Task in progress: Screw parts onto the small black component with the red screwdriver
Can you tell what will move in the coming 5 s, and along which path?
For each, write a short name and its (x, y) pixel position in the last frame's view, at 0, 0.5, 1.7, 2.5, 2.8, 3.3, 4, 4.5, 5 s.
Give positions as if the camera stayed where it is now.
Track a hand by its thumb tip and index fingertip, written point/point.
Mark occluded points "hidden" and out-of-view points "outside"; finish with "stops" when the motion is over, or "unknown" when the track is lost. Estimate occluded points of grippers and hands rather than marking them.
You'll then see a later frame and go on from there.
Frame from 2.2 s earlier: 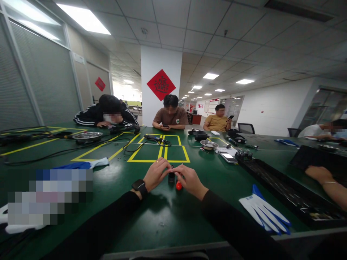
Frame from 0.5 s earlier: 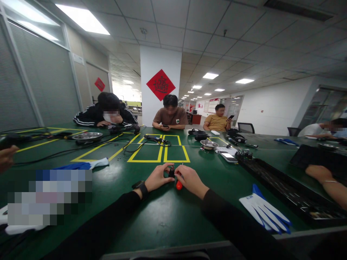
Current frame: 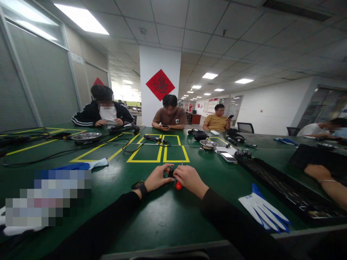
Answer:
red and black screwdriver: (178, 185) (178, 185) (178, 185) (181, 184) (180, 179) (197, 158) (191, 166) (191, 164) (191, 157)
left hand: (174, 180)/(175, 165) (175, 180)/(174, 173) (174, 179)/(175, 172) (173, 178)/(177, 168) (172, 178)/(176, 167) (173, 178)/(177, 168) (174, 178)/(175, 171) stops
right hand: (175, 176)/(175, 176) (175, 177)/(176, 177) (179, 172)/(181, 172) (181, 178)/(178, 179) (183, 175)/(179, 174) (191, 161)/(189, 159) (185, 169)/(183, 167) (184, 167)/(183, 165) (186, 164)/(185, 159)

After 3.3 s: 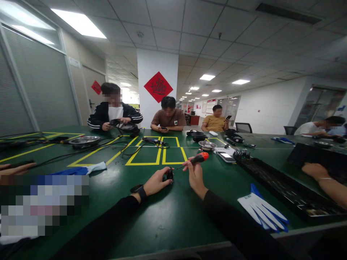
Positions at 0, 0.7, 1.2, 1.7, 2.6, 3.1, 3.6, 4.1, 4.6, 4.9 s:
red and black screwdriver: (195, 160) (190, 167) (189, 166) (189, 159) (195, 160) (192, 157) (192, 158) (190, 157) (190, 157) (192, 159)
right hand: (190, 163)/(188, 160) (183, 171)/(181, 169) (182, 169)/(182, 166) (184, 166)/(184, 161) (188, 162)/(186, 161) (189, 162)/(185, 159) (186, 164)/(186, 159) (184, 165)/(185, 161) (187, 164)/(184, 160) (183, 165)/(186, 160)

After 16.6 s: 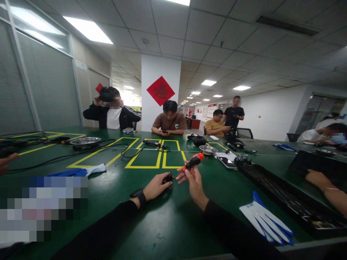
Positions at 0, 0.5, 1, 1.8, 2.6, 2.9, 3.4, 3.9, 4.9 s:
right hand: (187, 170)/(187, 161) (186, 171)/(187, 165) (185, 170)/(186, 163) (188, 169)/(187, 161) (185, 171)/(188, 164) (186, 170)/(187, 163) (184, 171)/(184, 167) stops

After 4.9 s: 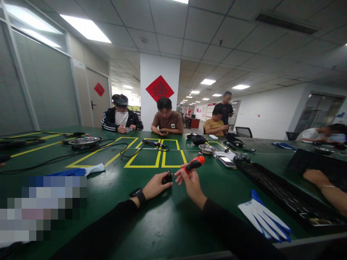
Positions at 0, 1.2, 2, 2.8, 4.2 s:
red and black screwdriver: (191, 165) (193, 165) (188, 170) (187, 171) (179, 187)
left hand: (173, 183)/(173, 180) (168, 181)/(170, 166) (158, 177)/(157, 174) (158, 177)/(158, 172) (158, 166)/(160, 171)
right hand: (183, 171)/(183, 167) (189, 165)/(187, 166) (184, 169)/(183, 170) (184, 169)/(184, 170) (180, 185)/(176, 188)

